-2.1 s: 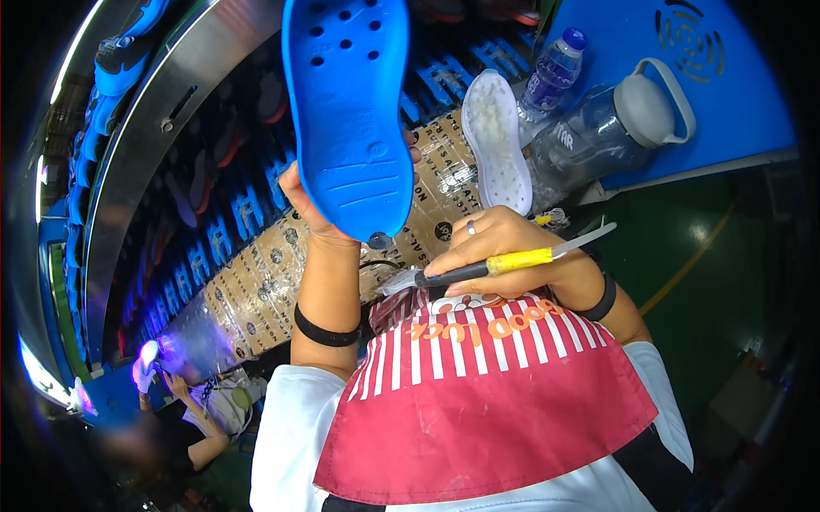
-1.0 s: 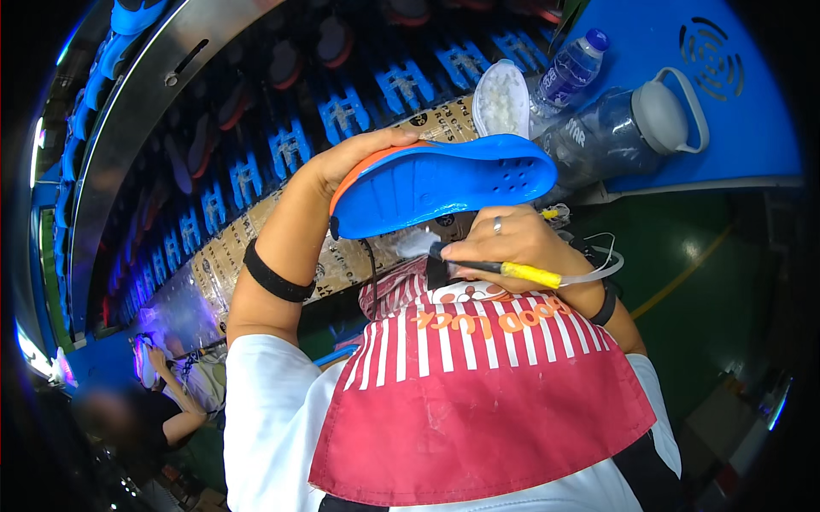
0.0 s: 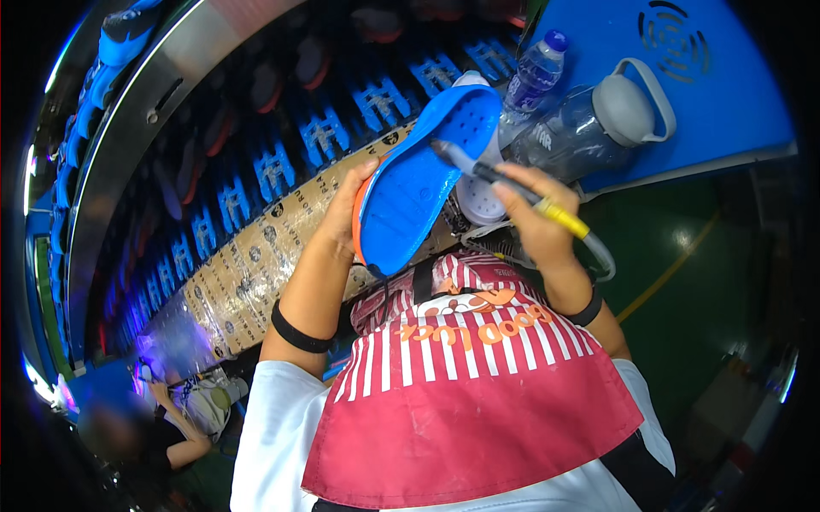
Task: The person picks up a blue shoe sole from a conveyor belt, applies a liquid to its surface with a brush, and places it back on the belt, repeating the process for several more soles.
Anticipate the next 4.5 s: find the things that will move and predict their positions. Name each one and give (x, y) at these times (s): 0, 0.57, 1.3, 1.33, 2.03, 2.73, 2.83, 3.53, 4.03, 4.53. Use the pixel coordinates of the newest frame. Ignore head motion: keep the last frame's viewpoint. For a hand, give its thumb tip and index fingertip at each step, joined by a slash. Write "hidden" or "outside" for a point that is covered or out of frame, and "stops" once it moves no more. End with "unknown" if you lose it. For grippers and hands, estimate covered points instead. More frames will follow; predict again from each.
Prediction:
glue brush with yellow and black handle: (512, 187) (575, 208) (564, 213) (562, 213) (546, 225) (574, 191) (582, 187) (488, 185) (446, 265) (468, 246)
blue shoe sole with orange trim: (423, 177) outside outside outside outside outside outside hidden hidden hidden
blue shoe sole with orange trim: hidden hidden hidden hidden hidden (348, 48) (393, 79) (406, 130) (343, 114) (419, 109)
left hand: (375, 158)/(411, 163) outside unknown
right hand: (488, 197)/(493, 177) (558, 211)/(562, 190) (552, 221)/(552, 198) (551, 220)/(550, 197) (534, 228)/(530, 212) (566, 193)/(555, 172) (565, 190)/(559, 167) (463, 186)/(470, 154) (424, 271)/(415, 241) (446, 264)/(432, 232)

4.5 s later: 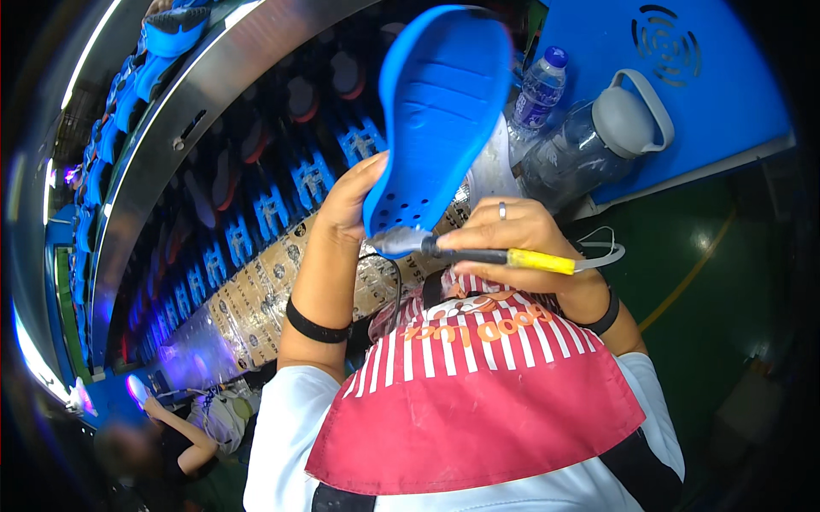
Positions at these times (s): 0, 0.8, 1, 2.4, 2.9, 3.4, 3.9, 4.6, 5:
glue brush with yellow and black handle: (480, 255) (481, 287) (478, 270) (445, 247) (449, 228) (442, 241) (435, 298) (448, 298) (439, 307)
blue shoe sole with orange trim: (438, 128) (436, 226) (432, 221) (410, 170) (396, 167) (397, 163) (352, 158) (365, 150) (431, 179)
left hand: (373, 156)/(412, 145) (416, 206)/(427, 210) (407, 203)/(420, 210) (355, 209)/(422, 163) (341, 203)/(408, 148) (338, 198)/(389, 151) (304, 207)/(364, 128) (282, 192)/(357, 130) (344, 171)/(406, 164)
right hand: (461, 271)/(448, 243) (464, 297)/(452, 281) (467, 276)/(457, 260) (428, 236)/(423, 211) (425, 236)/(423, 207) (417, 238)/(417, 205) (414, 311)/(399, 281) (430, 314)/(415, 288) (424, 317)/(409, 297)

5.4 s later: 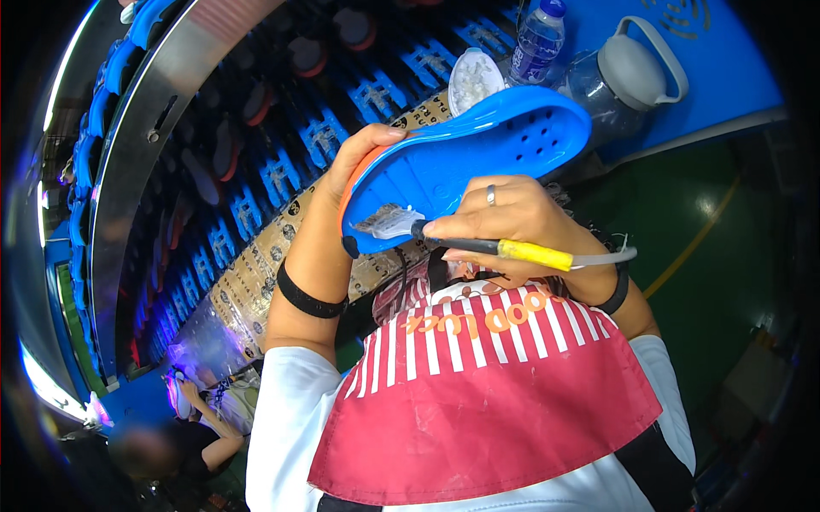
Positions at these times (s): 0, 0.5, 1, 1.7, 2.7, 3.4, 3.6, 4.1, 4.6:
glue brush with yellow and black handle: (471, 244) (477, 260) (484, 245) (440, 302) (520, 177) (627, 185) (619, 185) (580, 182) (585, 205)
blue shoe sole with orange trim: (459, 164) (445, 183) (433, 164) (385, 128) (446, 112) hidden hidden hidden hidden
blue shoe sole with orange trim: outside outside outside outside outside outside outside (132, 17) hidden
left hand: (384, 125)/(435, 131) (406, 138)/(431, 159) (371, 137)/(416, 148) (312, 129)/(382, 111) (379, 131)/(425, 117) unknown
right hand: (452, 257)/(437, 233) (462, 271)/(444, 251) (457, 266)/(442, 241) (425, 313)/(406, 293) (496, 180)/(496, 153) (619, 190)/(616, 161) (609, 187)/(606, 162) (570, 190)/(562, 165) (569, 209)/(561, 184)

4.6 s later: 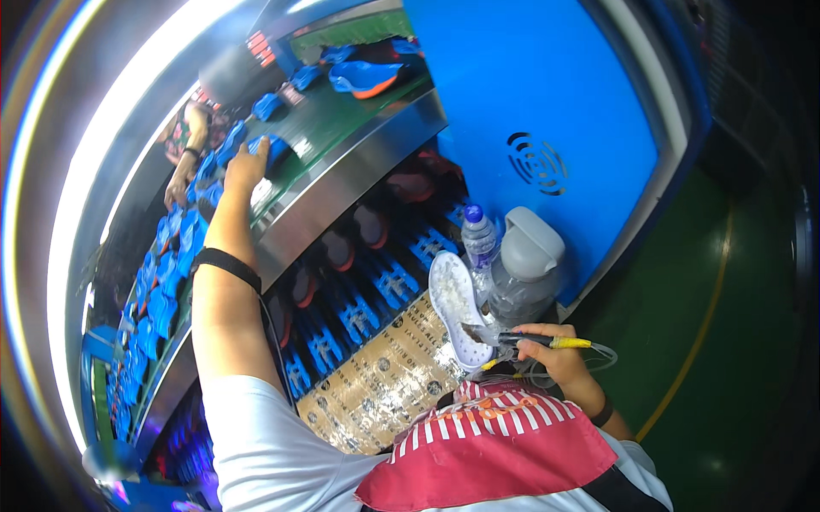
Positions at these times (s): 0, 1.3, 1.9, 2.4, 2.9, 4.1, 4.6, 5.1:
glue brush with yellow and black handle: (530, 339) (511, 343) (526, 338) (542, 321) (476, 316) (461, 390) (460, 388) (473, 381)
blue shoe sole with orange trim: (266, 151) (293, 205) (337, 212) (360, 274) (441, 320) (339, 324) (433, 315) (434, 347)
left hand: (267, 139)/(241, 144) (266, 271)/(249, 252) (325, 253)/(344, 212) (323, 306)/(382, 273) (428, 350)/(462, 329) (348, 358)/(387, 322) (399, 329)/(422, 336) (414, 347)/(422, 357)
right hand: (519, 345)/(514, 332) (503, 348)/(496, 339) (517, 344)/(511, 332) (533, 323)/(527, 310) (465, 321)/(461, 303) (455, 403)/(438, 391) (456, 398)/(442, 390) (466, 394)/(453, 388)

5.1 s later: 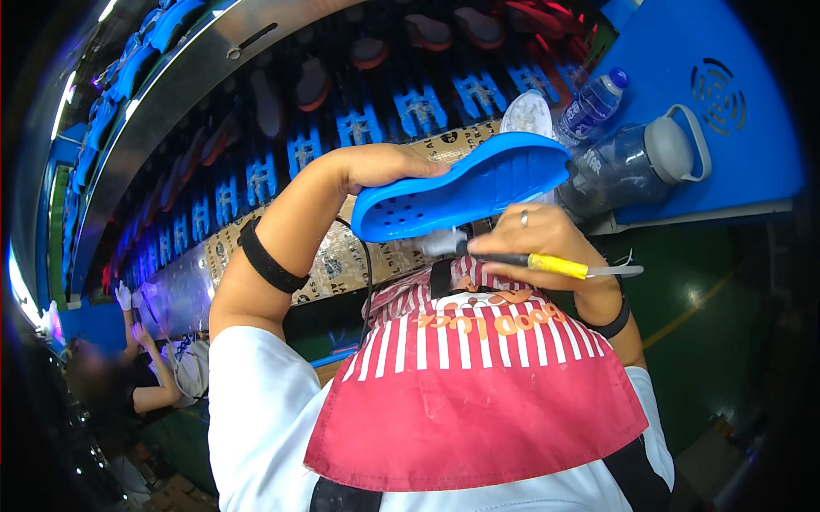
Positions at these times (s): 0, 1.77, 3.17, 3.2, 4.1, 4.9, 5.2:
glue brush with yellow and black handle: (506, 259) (488, 187) (489, 257) (485, 255) (491, 263) (524, 204) (542, 220)
blue shoe sole with orange trim: (461, 189) (442, 146) (453, 125) (464, 134) (450, 187) (460, 177) (457, 147)
left hand: (447, 168)/(447, 190) (377, 176)/(434, 153) (362, 123)/(428, 109) (370, 121)/(432, 112) (411, 145)/(434, 162) (408, 147)/(445, 157) (405, 138)/(445, 133)
right hand: (486, 270)/(476, 252) (465, 194)/(466, 169) (464, 284)/(452, 257) (463, 280)/(451, 254) (470, 279)/(459, 258) (505, 213)/(502, 196) (521, 226)/(529, 198)

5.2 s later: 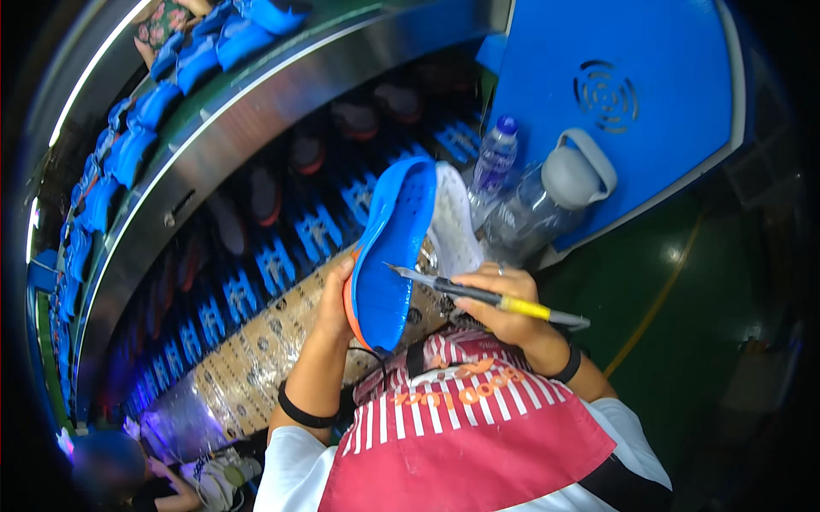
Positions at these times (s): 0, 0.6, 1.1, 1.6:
glue brush with yellow and black handle: (474, 293) (547, 279) (533, 290) (542, 292)
blue shoe sole with orange trim: (389, 253) outside outside outside
blue shoe sole with orange trim: (272, 14) (272, 14) (235, 34) outside
left hand: (346, 257)/(378, 241) outside (270, 13)/(250, 9) outside
right hand: (458, 303)/(458, 279) (537, 286)/(537, 265) (520, 293)/(518, 271) (529, 297)/(527, 276)

